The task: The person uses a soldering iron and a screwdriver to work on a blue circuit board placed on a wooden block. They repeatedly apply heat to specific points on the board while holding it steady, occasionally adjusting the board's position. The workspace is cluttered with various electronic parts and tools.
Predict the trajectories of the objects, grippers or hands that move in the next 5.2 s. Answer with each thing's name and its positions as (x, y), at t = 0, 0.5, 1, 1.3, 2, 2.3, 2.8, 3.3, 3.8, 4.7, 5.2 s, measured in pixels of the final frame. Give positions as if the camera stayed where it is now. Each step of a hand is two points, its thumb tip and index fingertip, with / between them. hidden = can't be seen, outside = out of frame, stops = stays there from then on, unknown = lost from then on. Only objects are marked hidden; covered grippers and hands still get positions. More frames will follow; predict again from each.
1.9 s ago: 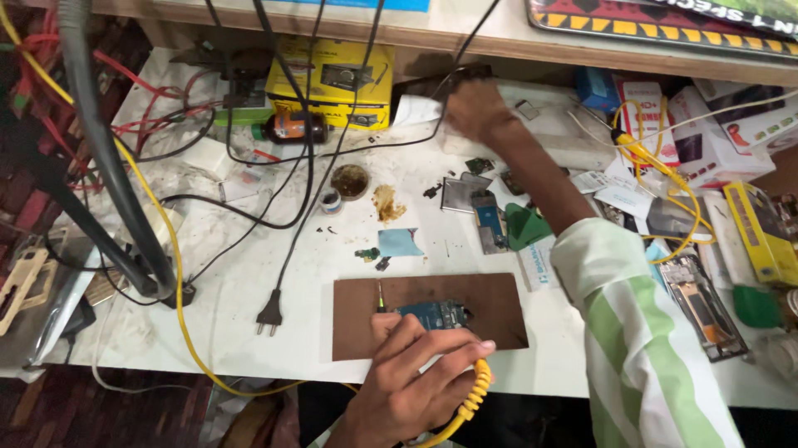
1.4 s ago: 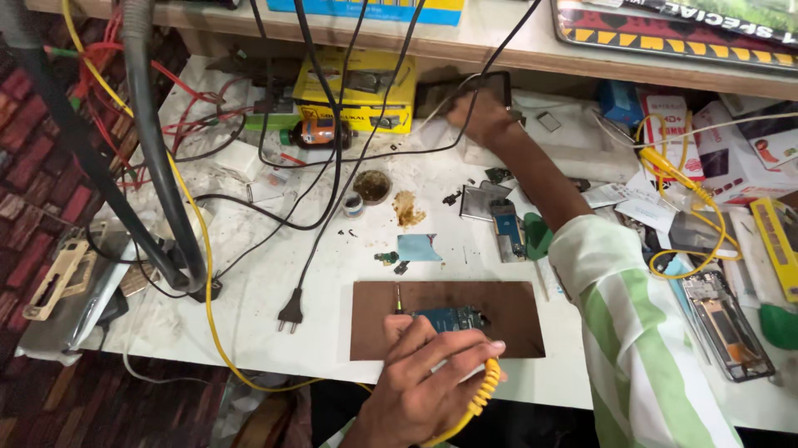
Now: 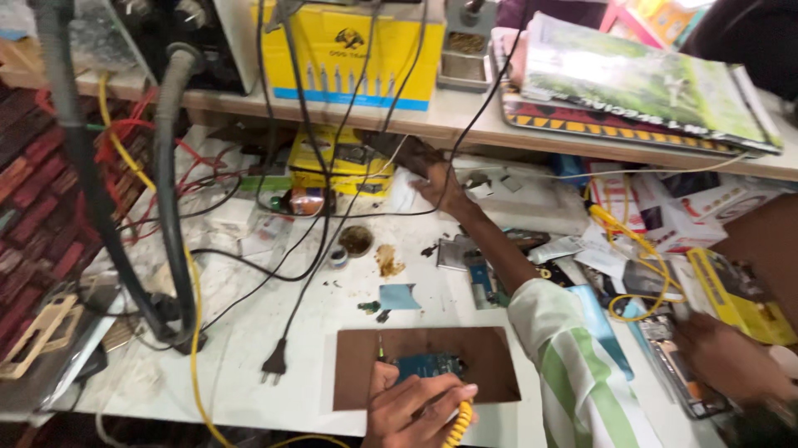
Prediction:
yellow soldering iron: (465, 406) (458, 393) (451, 371) (444, 365) (442, 364) (440, 365) (443, 367) (444, 364) (446, 365) (435, 363) (436, 368)
white foam tray: (517, 197) (517, 197) (517, 197) (517, 197) (517, 197) (517, 197) (508, 189) (508, 169) (510, 187) stops
small blue box: (569, 168) (569, 168) (569, 168) (569, 168) (569, 168) (569, 168) (569, 168) (569, 168) (569, 168) (609, 163) (571, 165)
left hand: (474, 411)/(468, 386) (465, 404)/(458, 377) (453, 383)/(446, 362) (448, 374)/(439, 351) (444, 369)/(436, 348) (448, 370)/(439, 346) (452, 377)/(441, 353) (452, 374)/(443, 350) (455, 375)/(446, 350) (437, 370)/(428, 350) (435, 377)/(429, 356)
right hand: (412, 178)/(415, 156) (519, 184)/(517, 180) (589, 154)/(605, 135) (651, 130)/(674, 127) (642, 148)/(655, 127) (593, 177)/(593, 163) (527, 213)/(533, 189) (539, 173)/(546, 152) (529, 202)/(535, 180) (590, 178)/(591, 176) (568, 176)/(582, 179)

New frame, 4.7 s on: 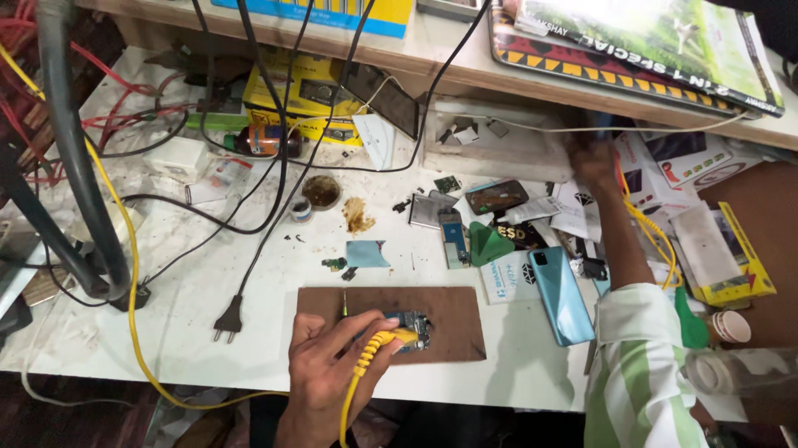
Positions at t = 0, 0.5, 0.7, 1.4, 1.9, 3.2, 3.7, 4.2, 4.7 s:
yellow soldering iron: (397, 335) (397, 340) (397, 342) (420, 399) (454, 383) (417, 246) (425, 248) (463, 314) (496, 353)
small blue box: (598, 124) (561, 125) (548, 135) stops
left hand: (399, 341)/(389, 321) (396, 349)/(390, 328) (398, 354)/(393, 328) (436, 442)/(440, 429) outside (286, 320)/(271, 306) (285, 322)/(277, 309) (286, 322)/(282, 308) (311, 349)/(300, 321)
right hand: (575, 141)/(576, 140) (553, 138)/(567, 142) (567, 143)/(583, 142) (465, 430)/(498, 426) (480, 408)/(489, 398) (427, 253)/(420, 239) (436, 254)/(428, 235) (482, 338)/(476, 308) (541, 358)/(508, 351)

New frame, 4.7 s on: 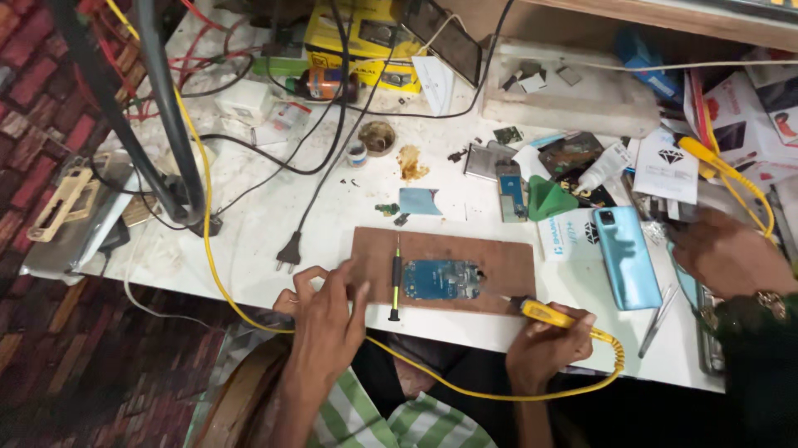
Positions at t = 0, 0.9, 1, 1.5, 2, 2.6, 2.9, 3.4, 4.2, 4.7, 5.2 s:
yellow soldering iron: (546, 314) (554, 305) (553, 308) (572, 320) (574, 325) (574, 324) (566, 322) (560, 327) (539, 315) (549, 338) (540, 340)
black and green screwdriver: (397, 275) (376, 285) (370, 286) (348, 293) (370, 246) (376, 241) (372, 244) (372, 245) (372, 239) stops
left hand: (361, 294)/(351, 267) (379, 334)/(401, 306) (375, 331)/(399, 310) (343, 296)/(341, 286) (377, 246)/(384, 237) (383, 248)/(388, 240) (381, 253)/(384, 241) (384, 252)/(385, 239) (383, 248)/(387, 229) (382, 245)/(385, 224) (382, 243)/(384, 221)
right hand: (596, 322)/(560, 313) (597, 324)/(561, 303) (601, 328)/(564, 307) (621, 331)/(587, 325) (622, 335)/(588, 329) (622, 326)/(590, 333) (614, 324)/(582, 328) (606, 327)/(578, 328) (569, 306)/(553, 326) (584, 338)/(570, 342) (571, 333)/(562, 345)

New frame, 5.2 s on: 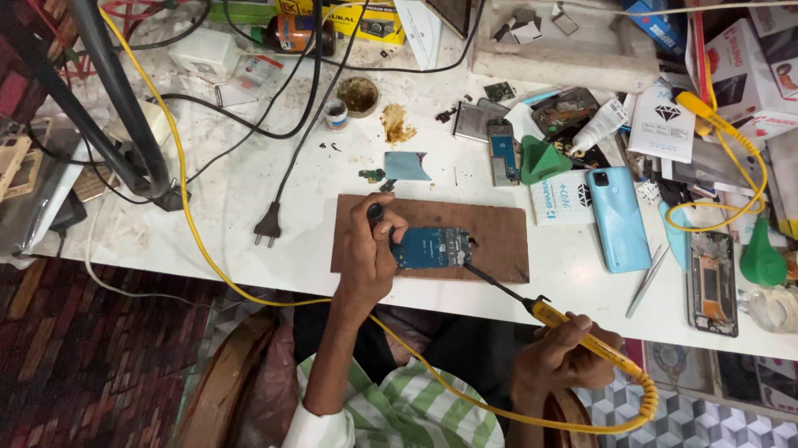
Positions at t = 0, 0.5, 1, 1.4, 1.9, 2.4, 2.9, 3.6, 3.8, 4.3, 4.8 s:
yellow soldering iron: (554, 317) (570, 310) (554, 289) (561, 305) (569, 291) (583, 290) (570, 275) (569, 275) (566, 274) (564, 271) (550, 243)
right hand: (588, 312)/(575, 321) (606, 329)/(590, 317) (590, 292)/(569, 293) (601, 308)/(573, 308) (603, 293)/(579, 295) (623, 292)/(592, 291) (607, 276)/(578, 274) (609, 277)/(581, 274) (606, 274)/(578, 273) (608, 267)/(581, 268) (565, 235)/(560, 231)

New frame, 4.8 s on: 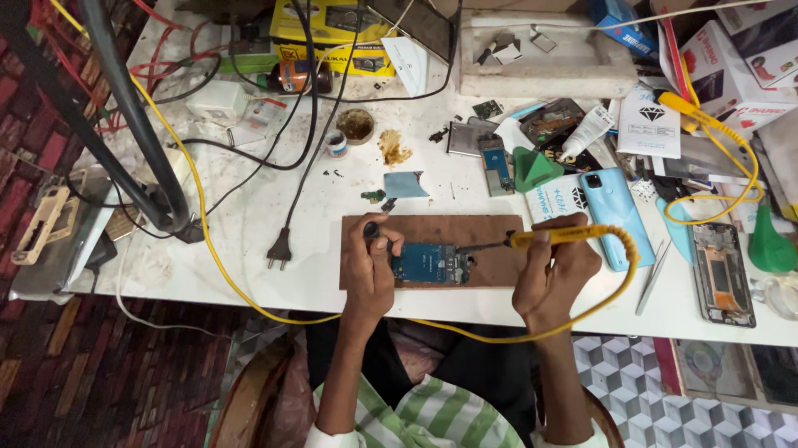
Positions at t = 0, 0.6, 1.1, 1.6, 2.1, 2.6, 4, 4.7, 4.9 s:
yellow soldering iron: (534, 238) (564, 241) (471, 157) (463, 169) stops
right hand: (546, 228)/(543, 226) (598, 229)/(581, 231) (474, 159)/(470, 153) (471, 170)/(468, 169) (470, 169)/(464, 170) (465, 174)/(461, 174) (466, 173)/(462, 175) stops

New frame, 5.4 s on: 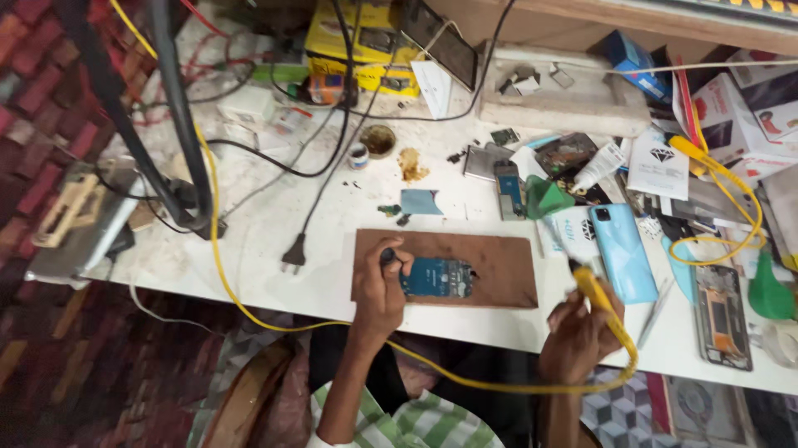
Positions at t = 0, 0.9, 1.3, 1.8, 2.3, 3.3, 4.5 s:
yellow soldering iron: (591, 287) (571, 319) (572, 318) (568, 315) (573, 317) (568, 325) (565, 327)
right hand: (607, 310)/(595, 283) (607, 319)/(577, 320) (608, 322)/(580, 320) (604, 315)/(577, 316) (611, 320)/(584, 318) (608, 327)/(579, 325) (605, 330)/(580, 330)

